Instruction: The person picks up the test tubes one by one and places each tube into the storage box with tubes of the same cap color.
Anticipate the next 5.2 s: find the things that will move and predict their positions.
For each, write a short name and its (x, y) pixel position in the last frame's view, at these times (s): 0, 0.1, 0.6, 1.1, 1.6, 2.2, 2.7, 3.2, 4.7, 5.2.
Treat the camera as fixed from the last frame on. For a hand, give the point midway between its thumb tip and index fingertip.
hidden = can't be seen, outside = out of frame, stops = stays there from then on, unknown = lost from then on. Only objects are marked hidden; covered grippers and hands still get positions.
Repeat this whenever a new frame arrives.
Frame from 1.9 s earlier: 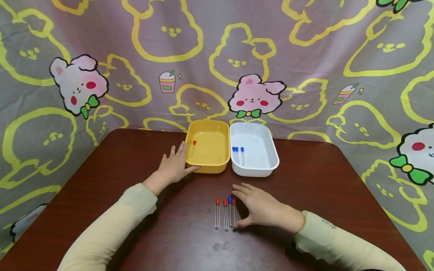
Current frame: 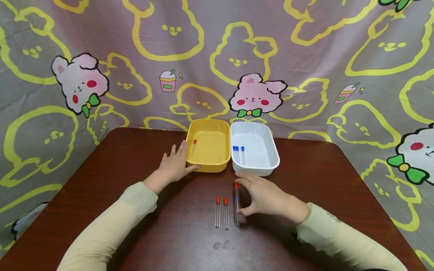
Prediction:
red-capped test tube: (237, 197) (238, 196) (239, 187) (237, 178) (231, 169) (224, 163) (220, 157) (216, 150) (206, 146) (201, 149)
right hand: (237, 197) (238, 195) (239, 185) (236, 178) (229, 169) (223, 163) (220, 155) (216, 150) (206, 146) (201, 148)

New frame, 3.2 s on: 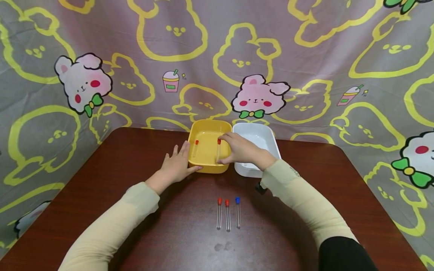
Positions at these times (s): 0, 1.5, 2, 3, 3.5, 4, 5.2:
red-capped test tube: (218, 151) (208, 147) (203, 149) (201, 150) stops
right hand: (218, 151) (208, 147) (203, 149) (200, 150) (200, 150) (199, 147) (205, 140)

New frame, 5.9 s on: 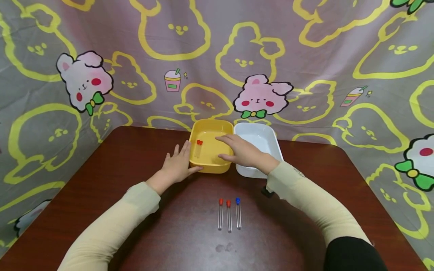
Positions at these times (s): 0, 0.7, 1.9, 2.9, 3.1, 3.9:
right hand: (217, 148) (230, 162) (245, 197) (238, 212) (238, 213) (239, 209)

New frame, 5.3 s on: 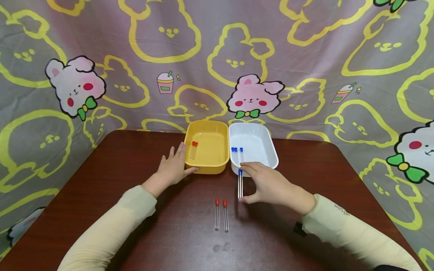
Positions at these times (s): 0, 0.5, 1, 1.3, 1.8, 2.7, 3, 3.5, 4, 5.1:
blue-capped test tube: (240, 184) (244, 174) (245, 165) (246, 160) (247, 155) (250, 155) (248, 156) stops
right hand: (240, 183) (243, 174) (245, 164) (246, 159) (247, 155) (250, 155) (248, 156) stops

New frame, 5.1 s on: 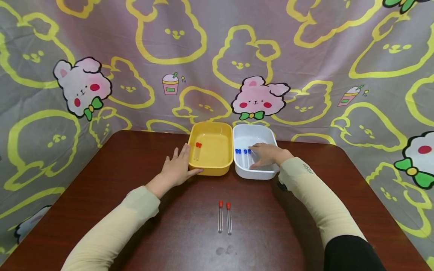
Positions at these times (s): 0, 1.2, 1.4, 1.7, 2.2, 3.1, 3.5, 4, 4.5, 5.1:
right hand: (249, 158) (246, 154) (247, 153) (248, 152) (248, 158) (234, 197) (232, 204) (230, 213) (230, 215) (228, 217)

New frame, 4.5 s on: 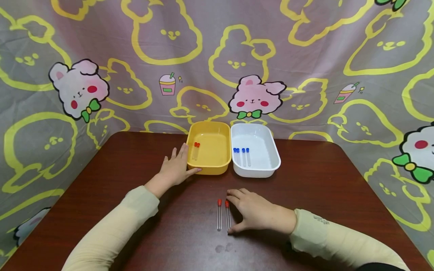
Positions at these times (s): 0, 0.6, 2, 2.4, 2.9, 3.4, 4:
red-capped test tube: (229, 216) (228, 216) (232, 199) (230, 191) (228, 183) (225, 175) (220, 165)
right hand: (228, 214) (227, 215) (232, 198) (231, 190) (228, 181) (225, 174) (219, 165)

